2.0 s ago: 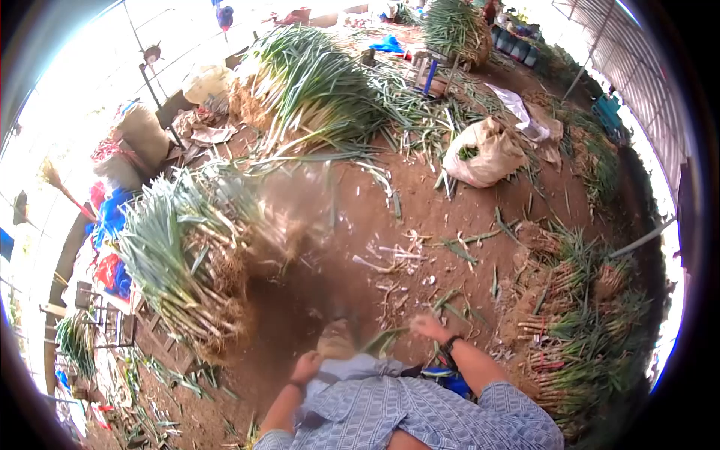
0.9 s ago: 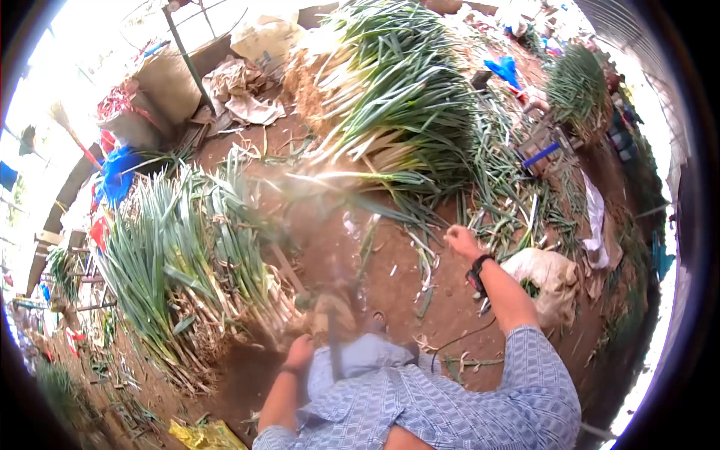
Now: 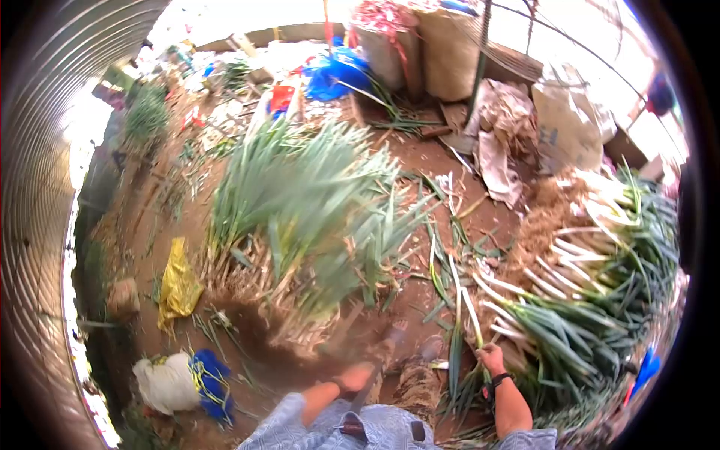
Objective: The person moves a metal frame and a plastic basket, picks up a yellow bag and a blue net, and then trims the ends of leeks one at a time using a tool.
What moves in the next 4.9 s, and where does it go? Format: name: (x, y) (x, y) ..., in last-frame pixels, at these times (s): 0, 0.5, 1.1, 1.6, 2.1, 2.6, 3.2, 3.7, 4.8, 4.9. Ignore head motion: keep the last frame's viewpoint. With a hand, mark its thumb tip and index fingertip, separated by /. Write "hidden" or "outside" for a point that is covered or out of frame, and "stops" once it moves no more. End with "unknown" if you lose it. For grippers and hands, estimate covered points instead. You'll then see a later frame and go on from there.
left hand: (371, 374)/(375, 372) (377, 382)/(380, 378) (340, 422)/(341, 414) (239, 422)/(244, 423) (71, 370)/(68, 359) (51, 305)/(49, 299) (52, 230)/(52, 226) (136, 214)/(139, 215) (188, 110)/(190, 111) (199, 106)/(201, 107)
right hand: (476, 351)/(480, 350) (471, 378)/(473, 380) (423, 375)/(427, 372) (291, 398)/(302, 397) (257, 366)/(264, 364) (162, 291)/(166, 293) (166, 279)/(168, 282) (152, 191)/(156, 193) (206, 120)/(206, 121) (210, 122)/(210, 125)

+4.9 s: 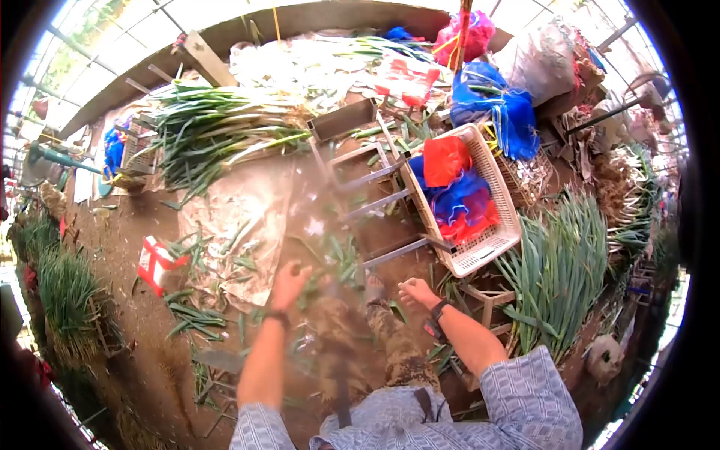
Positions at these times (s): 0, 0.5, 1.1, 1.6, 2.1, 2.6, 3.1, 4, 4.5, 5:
metal frame rack: (369, 188) (369, 185) (364, 196) (299, 272) (249, 367) (222, 417) (209, 435) (224, 422) (229, 418) (232, 416)
left hand: (309, 271)/(301, 265) (342, 188)/(330, 177) (336, 190)/(336, 189) (264, 324)/(265, 323) (248, 432)/(248, 432) outside outside outside (256, 449)/(256, 449) outside
right hand: (399, 286)/(401, 291) (359, 274)/(356, 283) (367, 285)/(368, 289) (393, 346)/(396, 350) (336, 403)/(343, 401) (263, 439)/(266, 437) outside (217, 440)/(216, 434) (214, 432)/(220, 428) (220, 438)/(226, 431)

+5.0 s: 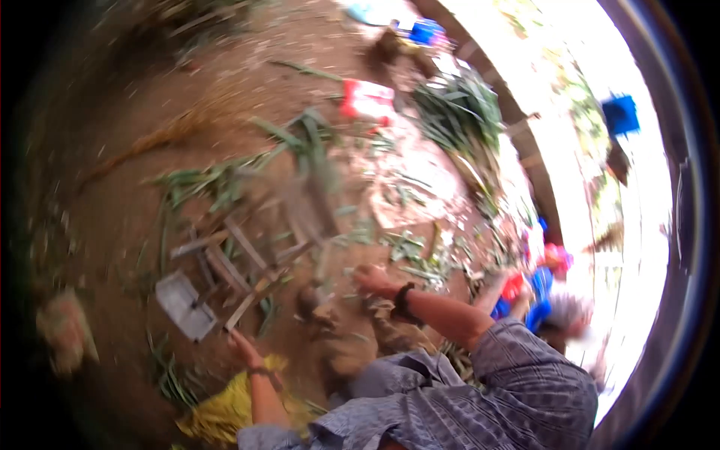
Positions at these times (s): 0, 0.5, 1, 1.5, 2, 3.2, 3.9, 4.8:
cream plastic basket with red and blue bags: (504, 295) (504, 295) (504, 295) (504, 295) (504, 295) (511, 306) (555, 272) (540, 206)
left hand: (229, 330)/(233, 331) (347, 367)/(341, 358) (461, 372)/(458, 369) (505, 345)/(500, 343) (512, 305)/(508, 300) (518, 302)/(510, 300) (560, 270)/(554, 271) (549, 206)/(549, 208)
right hand: (349, 274)/(353, 275) (431, 355)/(429, 356) (443, 402)/(438, 406) (439, 403)/(432, 405) (489, 359)/(485, 362) (515, 333)/(511, 334) (572, 304)/(568, 306) (553, 256)/(550, 259)

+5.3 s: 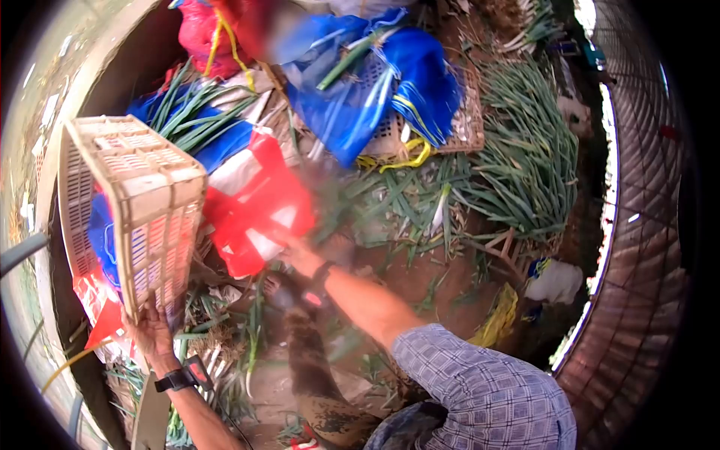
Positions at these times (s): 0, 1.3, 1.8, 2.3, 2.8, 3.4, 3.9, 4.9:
cream plastic basket with red and blue bags: (133, 219) (147, 215) stops
red and white seat cushion: (259, 208) (492, 299) (502, 283) (468, 275) hidden hidden hidden hidden
yellow air hose with nozzle tool: (65, 366) (65, 366) (65, 366) (65, 366) (65, 366) (65, 366) outside (646, 206)
left hand: (123, 308)/(137, 296) (444, 352)/(433, 345) (518, 280)/(515, 278) (503, 266)/(498, 267) (520, 252)/(519, 248) (430, 32)/(420, 29) outside (666, 213)/(660, 201)
right hand: (278, 233)/(274, 230) (500, 299)/(502, 287) (512, 274)/(514, 260) (452, 270)/(450, 252) (451, 247)/(446, 237) (481, 244)/(478, 241) (485, 241)/(482, 239) (550, 191)/(552, 180)

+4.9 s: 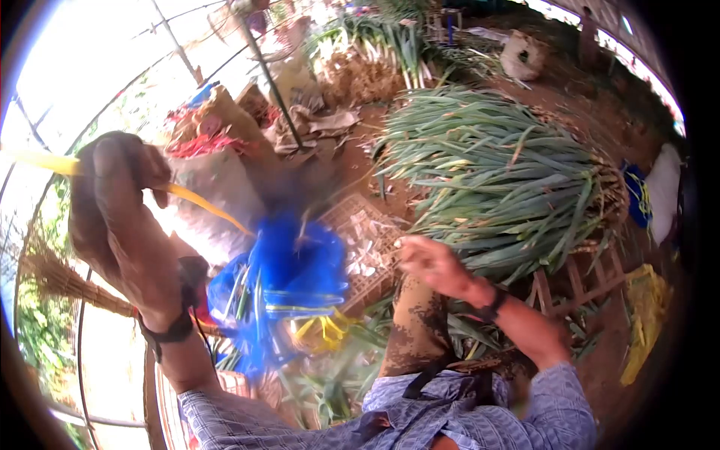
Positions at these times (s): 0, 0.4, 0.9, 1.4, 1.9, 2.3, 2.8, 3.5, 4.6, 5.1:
yellow air hose with nozzle tool: (180, 192) (202, 67) (264, 142) (256, 343) (205, 202) outside (551, 209) (524, 192) (463, 64) (416, 103)
blue mesh net bag: (287, 276) (287, 276) (287, 276) (287, 276) (310, 258) (359, 249) (311, 255) stops
small bunch of leeks: hidden hidden hidden hidden (300, 169) (438, 136) (434, 140) (420, 146) (318, 205) (236, 278)
left hand: (101, 146)/(139, 144) (243, 87)/(273, 110) (309, 235)/(300, 215) (260, 229)/(257, 223) (180, 104)/(192, 92) (167, 26)/outside (503, 295)/(527, 277) (424, 182)/(423, 184) (257, 271)/(253, 258) (379, 200)/(358, 170)
right hand: (405, 266)/(401, 248) (278, 239)/(276, 200) (301, 216)/(308, 226) (276, 348)/(259, 337) (343, 273)/(336, 264) (419, 179)/(409, 184) (458, 159)/(463, 143) (521, 192)/(519, 194) (497, 94)/(493, 103) (425, 210)/(416, 213)

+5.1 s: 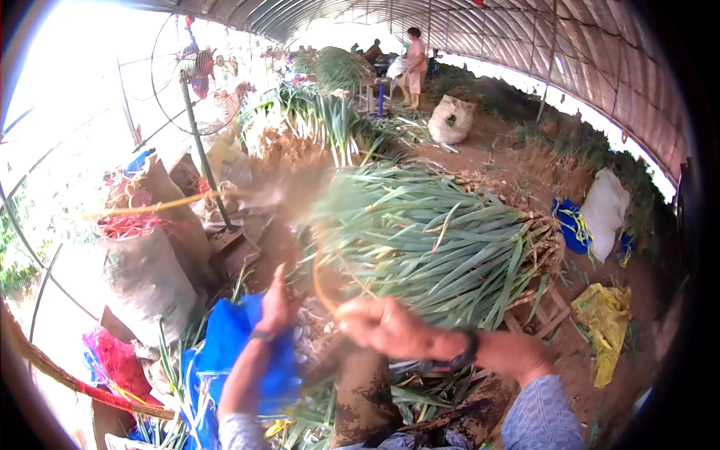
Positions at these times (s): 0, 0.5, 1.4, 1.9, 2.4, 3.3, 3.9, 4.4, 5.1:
yellow air hose with nozzle tool: (321, 290) (288, 281) (289, 285) (369, 271) (351, 426) (363, 344) (375, 369) (399, 394) (330, 428)
left hand: (305, 296)/(283, 266) (260, 227)/(264, 233) (196, 397)/(219, 391) (291, 443)/(316, 433) (206, 414)/(213, 411) (363, 247)/(370, 257) (328, 366)/(337, 360) (330, 391)/(333, 397) (376, 313)/(376, 314)
right hand: (345, 328)/(337, 329) (353, 331)/(348, 296) (326, 238)/(298, 251) (413, 296)/(393, 273) (391, 313)/(382, 309) (367, 359)/(363, 353) (396, 280)/(360, 291) (394, 326)/(386, 330) (348, 449)/(332, 421)

